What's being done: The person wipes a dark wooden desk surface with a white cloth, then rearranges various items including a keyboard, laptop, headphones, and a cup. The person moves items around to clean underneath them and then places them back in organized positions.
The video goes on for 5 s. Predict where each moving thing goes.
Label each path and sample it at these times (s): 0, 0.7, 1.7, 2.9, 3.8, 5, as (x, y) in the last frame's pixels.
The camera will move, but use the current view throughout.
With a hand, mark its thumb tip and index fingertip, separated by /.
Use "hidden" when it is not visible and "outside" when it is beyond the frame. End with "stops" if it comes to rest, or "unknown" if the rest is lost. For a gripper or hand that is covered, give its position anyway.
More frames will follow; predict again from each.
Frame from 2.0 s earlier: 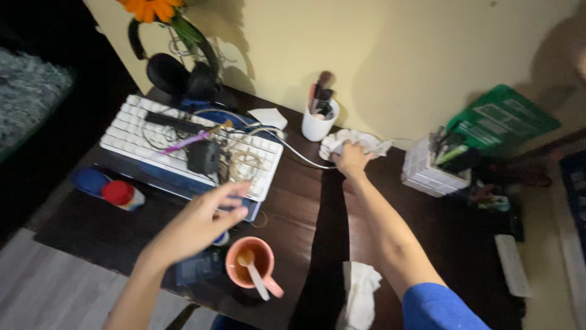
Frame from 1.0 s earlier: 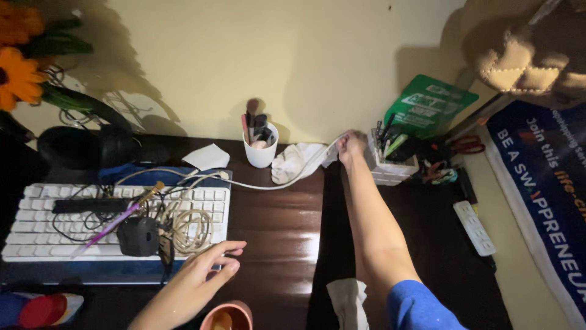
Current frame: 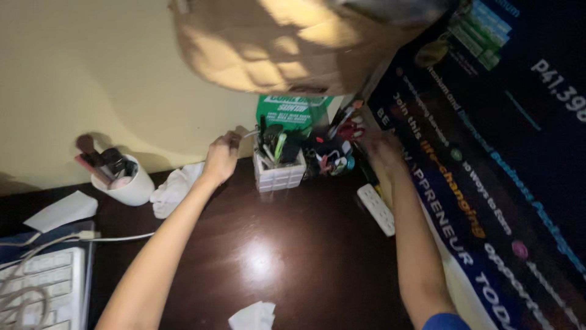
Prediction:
white charging cable: (142, 237) (159, 221) (153, 233) (140, 226) (154, 215) (151, 210)
white square pen organizer: (279, 169) (279, 169) (279, 169) (277, 167) (270, 163) (252, 183)
left hand: (233, 142)/(236, 135) (246, 131)/(251, 125) (241, 138)/(246, 136) (222, 139)/(227, 128) (225, 133)/(225, 120) outside
right hand: (360, 143)/(355, 138) (353, 125)/(351, 126) (366, 121)/(362, 117) (273, 176)/(273, 176) (248, 141)/(248, 125) (105, 202)/(114, 193)

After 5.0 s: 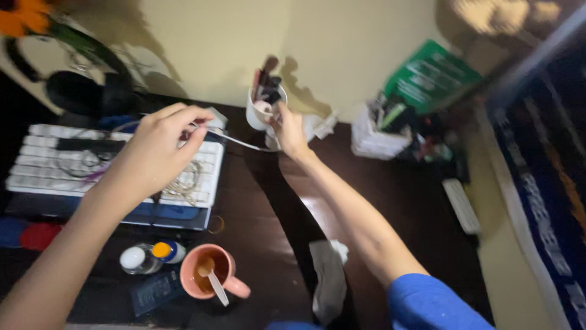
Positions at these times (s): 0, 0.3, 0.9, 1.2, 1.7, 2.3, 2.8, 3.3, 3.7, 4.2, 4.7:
white charging cable: (252, 147) (252, 147) (252, 147) (252, 147) (252, 147) (252, 147) (252, 147) (252, 147) (262, 153) (287, 151) (270, 152)
white cup of makeup brushes: (265, 109) (341, 162) (428, 228) (432, 225) (432, 222) (430, 226) (430, 226) (430, 226) (431, 228) (352, 163) (346, 124)
white square pen organizer: (378, 136) (378, 136) (386, 142) (390, 137) (395, 138) (393, 138) (393, 141) (388, 141) stops
left hand: (208, 130)/(213, 118) (303, 168)/(307, 156) (371, 153)/(366, 125) (377, 143)/(371, 121) (384, 146)/(372, 123) (395, 141)/(375, 114) (397, 142)/(384, 114) (371, 134)/(370, 111) (328, 150)/(332, 140) (282, 164)/(285, 149) (255, 178)/(258, 163)
right hand: (268, 120)/(276, 115) (350, 180)/(363, 177) (439, 240)/(450, 240) (443, 234)/(454, 234) (441, 236)/(457, 227) (436, 158)/(465, 151) (440, 152)/(466, 148) (457, 174)/(464, 166) (438, 229)/(473, 208) (346, 168)/(375, 148) (338, 132)/(358, 119)

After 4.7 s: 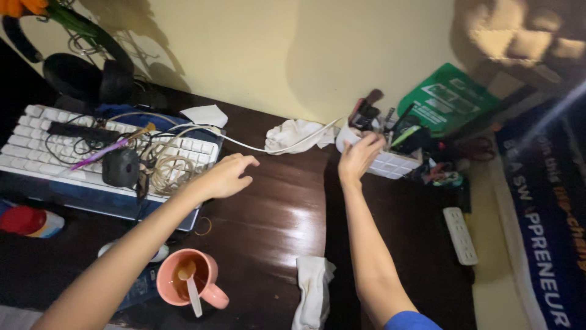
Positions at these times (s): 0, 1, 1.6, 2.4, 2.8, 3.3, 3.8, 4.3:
crumpled white cloth: (298, 136) (318, 203) (78, 268) (94, 267) stops
white cup of makeup brushes: (355, 134) (369, 138) stops
black adapter with beige cable: (121, 168) (121, 168) (121, 168) (121, 168) (135, 177) (256, 176) (376, 247) (432, 296)
purple paintbrush: (110, 148) (110, 148) (110, 148) (110, 148) (110, 148) (152, 155) (160, 108) (302, 124)
black bar-shaped device with cord: (82, 132) (82, 132) (82, 132) (82, 132) (82, 132) (123, 138) (125, 120) (239, 134)
left hand: (250, 179)/(255, 164) (160, 269)/(171, 243) (62, 289)/(43, 279) (42, 200)/(27, 183) (85, 197)/(86, 151) (117, 167)/(106, 133) (95, 142)/(97, 123) (202, 151)/(213, 132)
right hand: (346, 142)/(368, 131) (314, 199)/(316, 190) (49, 284)/(33, 263) (218, 191)/(225, 183) (119, 187)/(143, 155) (245, 183)/(252, 168) (369, 253)/(370, 243) (430, 302)/(449, 307)

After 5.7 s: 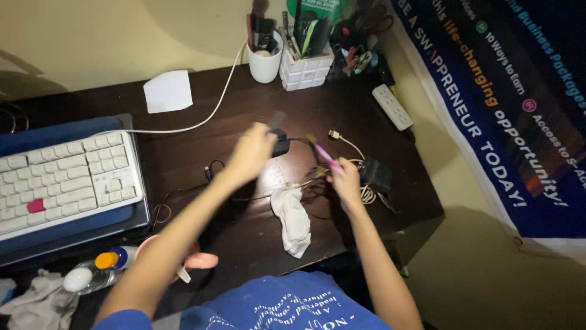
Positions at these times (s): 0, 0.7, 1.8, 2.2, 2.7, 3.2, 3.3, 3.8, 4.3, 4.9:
purple paintbrush: (325, 155) (270, 112) (312, 109) (312, 109) (292, 112) (301, 115) (316, 90) (406, 2) hidden hidden
black bar-shaped device with cord: (274, 124) (230, 163) (430, 121) (409, 130) (385, 142) (385, 142) (385, 142) (385, 142) hidden hidden
black computer mouse: (277, 143) (255, 150) (425, 160) (419, 161) (419, 161) (419, 161) (419, 161) (419, 161) hidden hidden
left hand: (271, 137)/(265, 137) (231, 196)/(216, 169) (426, 147)/(419, 120) (392, 134)/(379, 115) (316, 115)/(316, 114) (311, 156)/(310, 153) (303, 147)/(306, 140) (275, 110)/(290, 85) (265, 111)/(277, 83) outside
right hand: (330, 165)/(328, 168) (276, 154)/(259, 125) (409, 168)/(426, 150) (421, 176)/(433, 176) (408, 155)/(414, 151) (301, 115)/(303, 120) (314, 85)/(311, 92) outside (373, 25)/(374, 23) (175, 135)/(173, 136)

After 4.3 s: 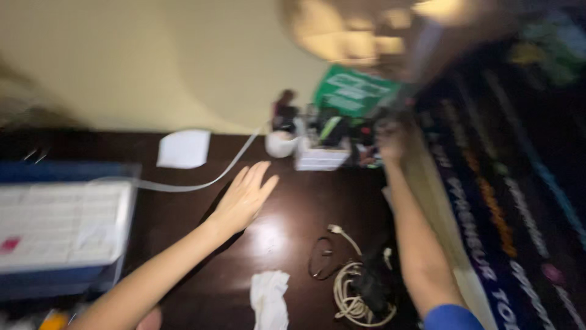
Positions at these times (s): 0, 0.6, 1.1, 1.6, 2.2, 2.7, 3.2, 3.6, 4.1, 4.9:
white charging cable: (206, 185) (206, 185) (206, 185) (206, 185) (206, 185) (206, 185) (206, 185) (185, 183) (124, 222) (124, 222)
white keyboard: (57, 225) (57, 225) (72, 206) (36, 225) (152, 218) (247, 223) (267, 234) (280, 233) stops
white piece of paper: (183, 149) (183, 149) (183, 149) (183, 149) (183, 149) (183, 149) (183, 149) (183, 149) (268, 145) (378, 253)
left hand: (255, 198)/(273, 175) outside outside outside outside (165, 209)/(167, 227) (196, 220)/(185, 226) (118, 243)/(127, 230) (99, 243)/(119, 230) (202, 243)/(211, 223)
right hand: (382, 124)/(383, 123) (160, 210)/(160, 208) (107, 196)/(103, 201) (119, 198)/(104, 204) (265, 200)/(248, 204) (332, 200)/(322, 205) (323, 210)/(336, 209) (199, 145)/(204, 149) (291, 162)/(295, 165) (335, 244)/(352, 234)

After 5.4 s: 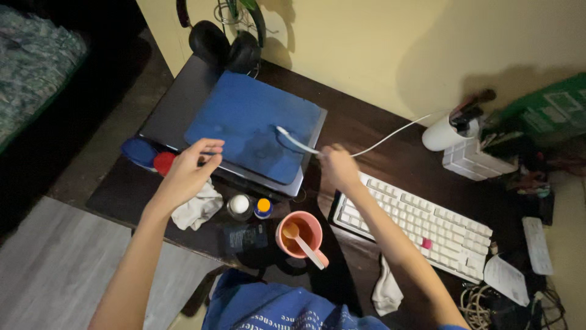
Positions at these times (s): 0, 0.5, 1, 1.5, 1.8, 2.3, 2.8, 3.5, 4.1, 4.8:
white charging cable: (357, 154) (436, 175) (451, 209) stops
long folded white cloth: (387, 289) (387, 289) (387, 289) (393, 285) (426, 313) (507, 324) (528, 329) stops
blue mouse pad: (254, 127) (254, 127) (259, 126) (275, 139) (302, 146) (279, 141) (137, 191) (286, 158) (439, 305) (402, 306)
pink mug with spoon: (299, 235) (299, 235) (299, 235) (299, 235) (299, 235) (299, 235) (304, 254) (306, 255) (297, 257) (297, 257)
left hand: (219, 156)/(221, 143) (213, 129)/(193, 116) (227, 143)/(190, 116) (210, 152)/(204, 130) (224, 162)/(222, 163) (213, 184)/(190, 160) (89, 270)/(39, 259) (222, 187)/(212, 164) (390, 268)/(385, 252) (329, 174)/(326, 172)
right hand: (324, 159)/(326, 154) (473, 254)/(461, 235) (389, 247)/(394, 245) (387, 292)/(395, 277) (434, 309)/(434, 297) (517, 293)/(543, 289) (318, 285)/(320, 285) (323, 289)/(319, 286) outside (482, 235)/(503, 224)

